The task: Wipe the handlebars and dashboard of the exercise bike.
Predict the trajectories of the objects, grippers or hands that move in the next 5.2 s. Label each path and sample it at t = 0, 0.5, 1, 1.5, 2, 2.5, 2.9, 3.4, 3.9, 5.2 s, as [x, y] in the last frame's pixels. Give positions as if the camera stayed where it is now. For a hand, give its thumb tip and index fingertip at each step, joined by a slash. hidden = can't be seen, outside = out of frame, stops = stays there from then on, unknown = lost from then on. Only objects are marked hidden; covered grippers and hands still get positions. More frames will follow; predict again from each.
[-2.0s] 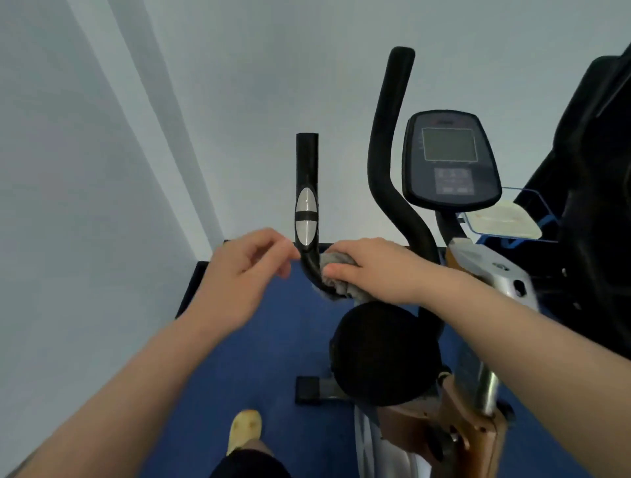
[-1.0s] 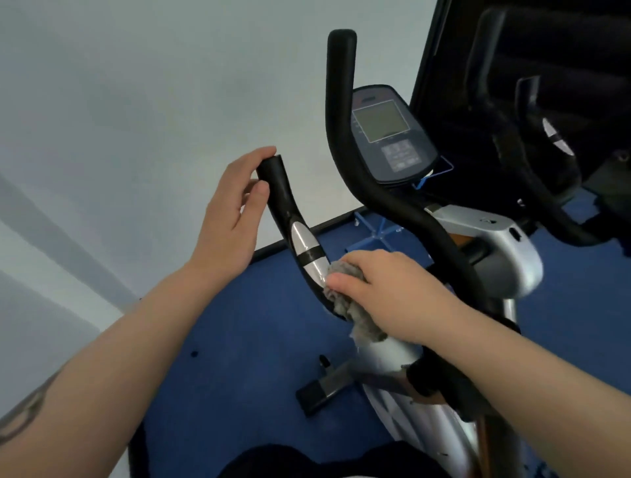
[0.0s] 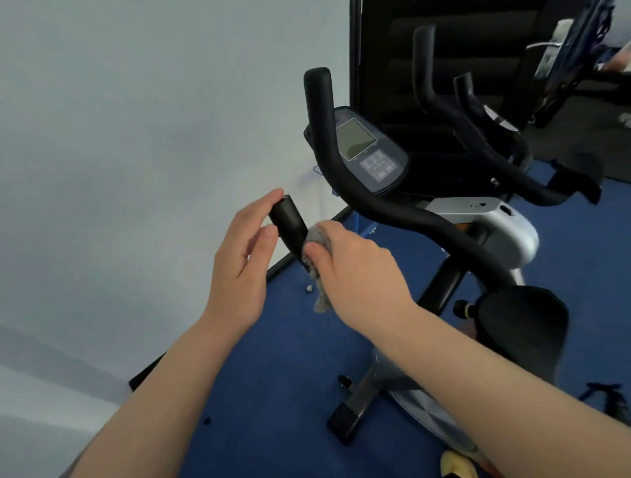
gray cleaning cloth: [317, 261] [319, 258] [297, 227] [327, 265] [371, 289] [407, 307] [421, 300] [420, 301] [410, 306] [306, 245]
left hand: [267, 228]/[279, 193] [271, 233]/[279, 194] [252, 228]/[269, 200] [264, 227]/[278, 196] [318, 237]/[286, 196] [316, 242]/[282, 195] [319, 244]/[284, 193] [315, 250]/[283, 194] [317, 250]/[282, 195] [266, 238]/[282, 196]
right hand: [308, 246]/[308, 241] [313, 227]/[304, 231] [286, 222]/[283, 207] [304, 251]/[303, 246] [345, 292]/[343, 287] [397, 331]/[375, 313] [423, 327]/[392, 309] [427, 322]/[380, 301] [399, 328]/[378, 310] [299, 230]/[290, 216]

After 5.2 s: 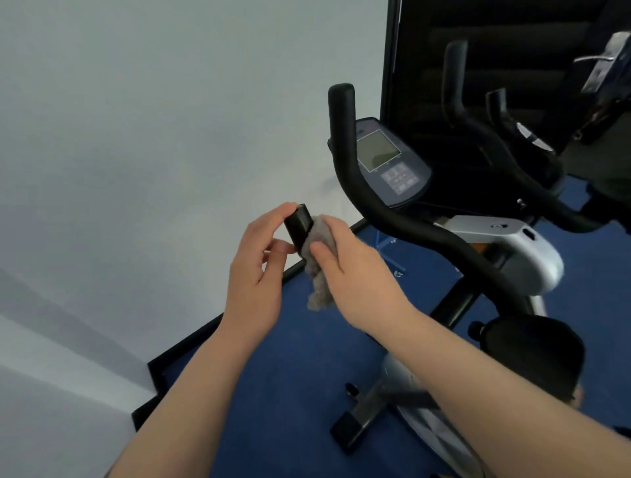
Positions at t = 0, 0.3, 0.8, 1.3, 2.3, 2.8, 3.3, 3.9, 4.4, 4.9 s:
gray cleaning cloth: [317, 254] [311, 234] [334, 272] [333, 281] [369, 296] [337, 273] [317, 261] [323, 266] [363, 304] [354, 286]
left hand: [281, 244]/[298, 206] [280, 244]/[297, 206] [277, 248]/[293, 208] [289, 242]/[294, 209] [296, 234]/[295, 206] [290, 233]/[293, 209] [281, 230]/[294, 209] [295, 223]/[299, 211] [309, 220]/[326, 224] [306, 221]/[331, 214]
right hand: [312, 239]/[305, 224] [304, 222]/[297, 209] [310, 255]/[309, 251] [321, 269]/[317, 264] [338, 257]/[321, 288] [320, 244]/[300, 252] [301, 231]/[293, 205] [300, 241]/[298, 225] [338, 314]/[358, 266] [345, 282]/[358, 266]

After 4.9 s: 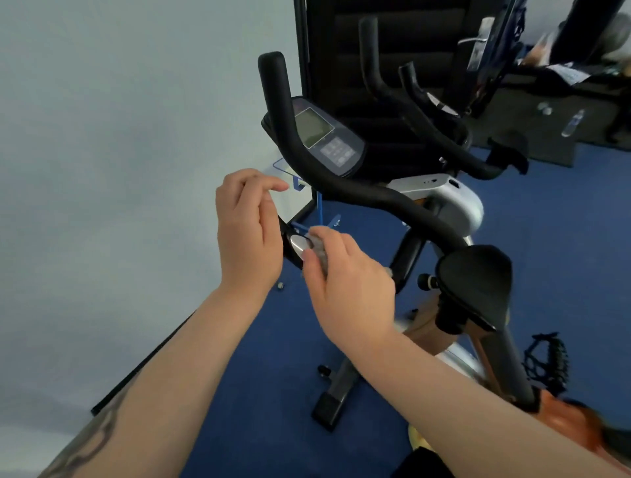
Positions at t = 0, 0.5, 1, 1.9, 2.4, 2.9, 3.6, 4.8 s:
gray cleaning cloth: [317, 252] [318, 259] [381, 278] [346, 182] [346, 193] [344, 197] [289, 126] [288, 81]
left hand: [257, 195]/[282, 186] [257, 194]/[281, 189] [256, 194]/[279, 187] [273, 105]/[277, 53] [272, 113]/[268, 46] [264, 204]/[255, 172] stops
right hand: [308, 249]/[317, 234] [306, 272]/[310, 228] [364, 290]/[343, 273] [336, 164]/[327, 168] [332, 163]/[319, 170] [332, 163]/[324, 180] [285, 79]/[269, 94] [288, 33]/[278, 33]

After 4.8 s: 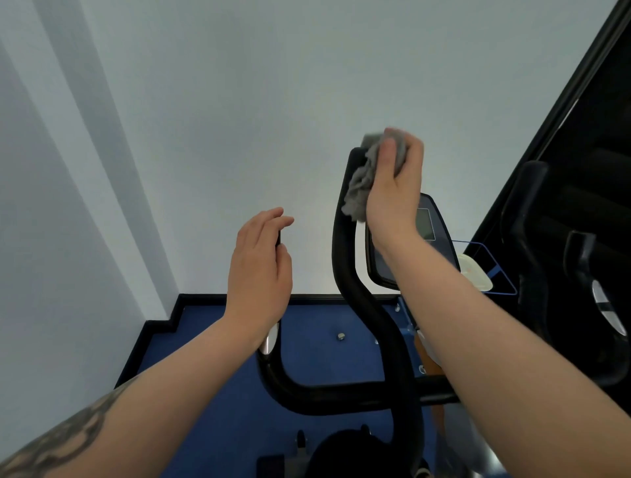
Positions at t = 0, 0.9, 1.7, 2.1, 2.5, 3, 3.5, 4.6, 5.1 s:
gray cleaning cloth: [367, 174] [342, 246] [352, 285] [392, 342] [394, 338] [399, 337] [410, 393] [328, 383] [321, 381]
left hand: [275, 245]/[290, 219] [274, 246]/[287, 220] [273, 245]/[287, 220] [271, 247]/[287, 219] [282, 256]/[299, 229] [347, 339]/[370, 329] [347, 342]/[365, 343] [274, 362]/[291, 327] [276, 357]/[290, 325]
right hand: [386, 141]/[382, 137] [334, 249]/[320, 237] [336, 290]/[326, 279] [368, 344]/[362, 330] [371, 330]/[368, 320] [379, 326]/[378, 324] [387, 383]/[383, 371] [319, 401]/[307, 364] [326, 382]/[308, 351]

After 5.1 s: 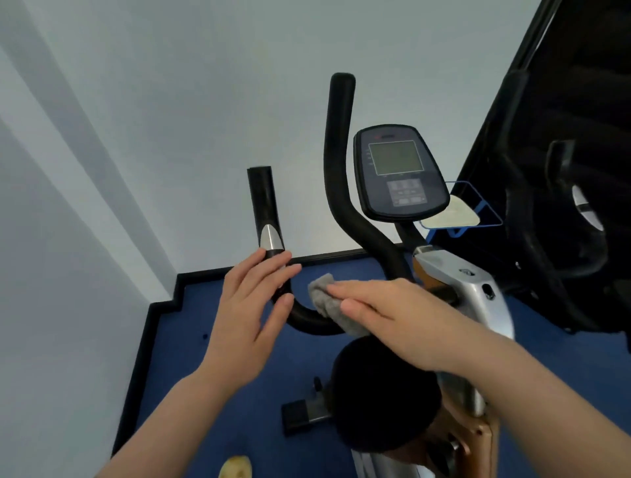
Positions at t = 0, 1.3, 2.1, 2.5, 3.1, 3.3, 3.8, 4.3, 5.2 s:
gray cleaning cloth: [333, 303] [407, 332] [417, 392] [410, 375] [407, 374] [413, 383] [399, 386] [399, 379] [376, 366]
left hand: [288, 289]/[297, 261] [335, 313]/[361, 308] [349, 358]/[367, 331] [345, 363]/[374, 350] [343, 360]/[373, 347] [343, 362]/[372, 348] [360, 385]/[355, 383] [381, 436]/[372, 364] [362, 428]/[364, 370]
right hand: [338, 301]/[318, 281] [402, 315]/[417, 280] [421, 400]/[427, 380] [415, 374]/[418, 360] [418, 370]/[418, 350] [421, 398]/[419, 377] [399, 326]/[393, 345] [368, 315]/[368, 340] [387, 320]/[384, 325]

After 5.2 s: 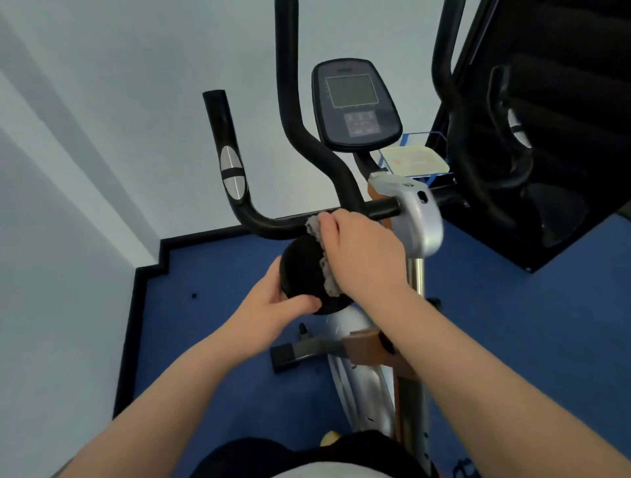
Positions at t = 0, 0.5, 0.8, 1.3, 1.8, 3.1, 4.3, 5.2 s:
gray cleaning cloth: [323, 256] [332, 256] [309, 258] [337, 257] [349, 253] [307, 265] [344, 281] [343, 264]
left hand: [313, 305]/[315, 261] [318, 303]/[311, 254] [320, 298]/[311, 256] [307, 282]/[307, 247] [315, 219]/[347, 228] [288, 220]/[325, 247] [320, 218]/[333, 237] [311, 215]/[331, 236]
right hand: [330, 215]/[331, 225] [331, 226]/[330, 231] [311, 219]/[305, 218] [336, 210]/[343, 237] [384, 229]/[367, 241] [295, 259]/[298, 253] [377, 267]/[354, 277] [384, 222]/[368, 255]

